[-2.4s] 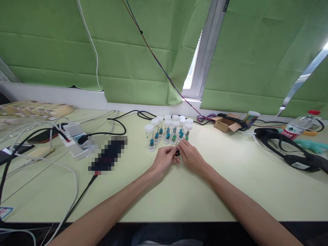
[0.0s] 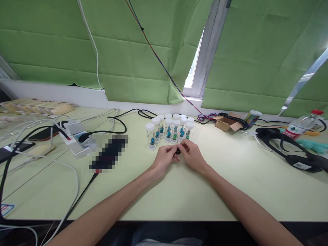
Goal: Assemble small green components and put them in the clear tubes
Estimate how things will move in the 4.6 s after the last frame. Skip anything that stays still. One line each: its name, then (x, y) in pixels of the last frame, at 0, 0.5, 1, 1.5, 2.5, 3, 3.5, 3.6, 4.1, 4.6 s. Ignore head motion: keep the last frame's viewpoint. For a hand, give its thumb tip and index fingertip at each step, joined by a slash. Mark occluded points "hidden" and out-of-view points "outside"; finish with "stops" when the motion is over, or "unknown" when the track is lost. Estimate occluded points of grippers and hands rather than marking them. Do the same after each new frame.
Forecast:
left hand: (180, 144)/(183, 150) (180, 144)/(183, 149) (182, 144)/(182, 150) (180, 144)/(179, 146) (180, 144)/(178, 145) stops
right hand: (178, 145)/(181, 150) (179, 144)/(180, 150) (182, 143)/(182, 147) (181, 154)/(176, 154) (178, 156)/(175, 157) (178, 155)/(175, 157) (179, 152)/(178, 155) (179, 151)/(180, 154) (178, 144)/(181, 148) (188, 136)/(187, 140)

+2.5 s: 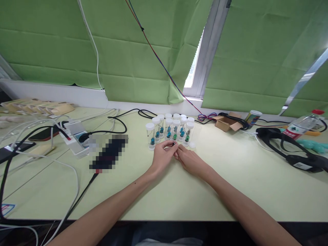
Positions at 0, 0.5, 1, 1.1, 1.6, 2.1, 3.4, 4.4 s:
thin pale wire: hidden hidden hidden hidden hidden (186, 141) (180, 144) (179, 144)
right hand: (179, 156)/(175, 157) (178, 155)/(175, 157) (179, 152)/(178, 155) (179, 151)/(180, 154) (178, 144)/(181, 148) (188, 136)/(187, 140) (184, 141)/(183, 145) (184, 141)/(183, 146)

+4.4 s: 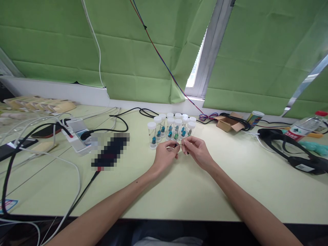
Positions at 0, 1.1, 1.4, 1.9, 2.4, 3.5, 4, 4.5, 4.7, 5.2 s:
left hand: (182, 145)/(182, 148) (183, 146)/(182, 147) (183, 146)/(182, 147) (183, 146)/(182, 147) (184, 145)/(182, 147) (183, 144)/(180, 142) (183, 142)/(180, 143) (180, 138)/(180, 146) stops
right hand: (185, 141)/(184, 146) (187, 137)/(185, 142) (188, 137)/(187, 141) (187, 137)/(188, 140) (186, 140)/(189, 138) (188, 139)/(194, 136) (189, 138)/(194, 135) (190, 138)/(192, 135) (190, 139)/(191, 136) (188, 137)/(189, 139)

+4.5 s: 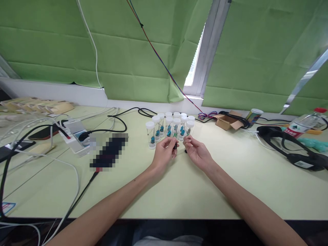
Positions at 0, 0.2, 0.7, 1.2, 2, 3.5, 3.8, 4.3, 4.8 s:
right hand: (189, 137)/(191, 134) (189, 138)/(190, 135) (186, 137)/(187, 138) (186, 137)/(186, 139) (186, 137)/(185, 140) (189, 136)/(189, 138) (189, 137)/(189, 138) (189, 137)/(187, 135) (188, 136)/(187, 135)

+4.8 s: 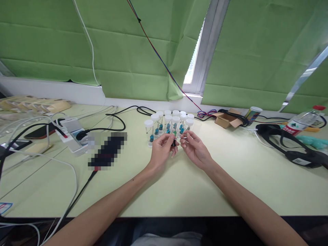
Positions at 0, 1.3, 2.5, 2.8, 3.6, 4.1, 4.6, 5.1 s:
right hand: (188, 134)/(186, 134) (186, 134)/(185, 136) (185, 134)/(185, 144) (185, 135)/(184, 140) (186, 135)/(182, 137) (187, 133)/(183, 140) stops

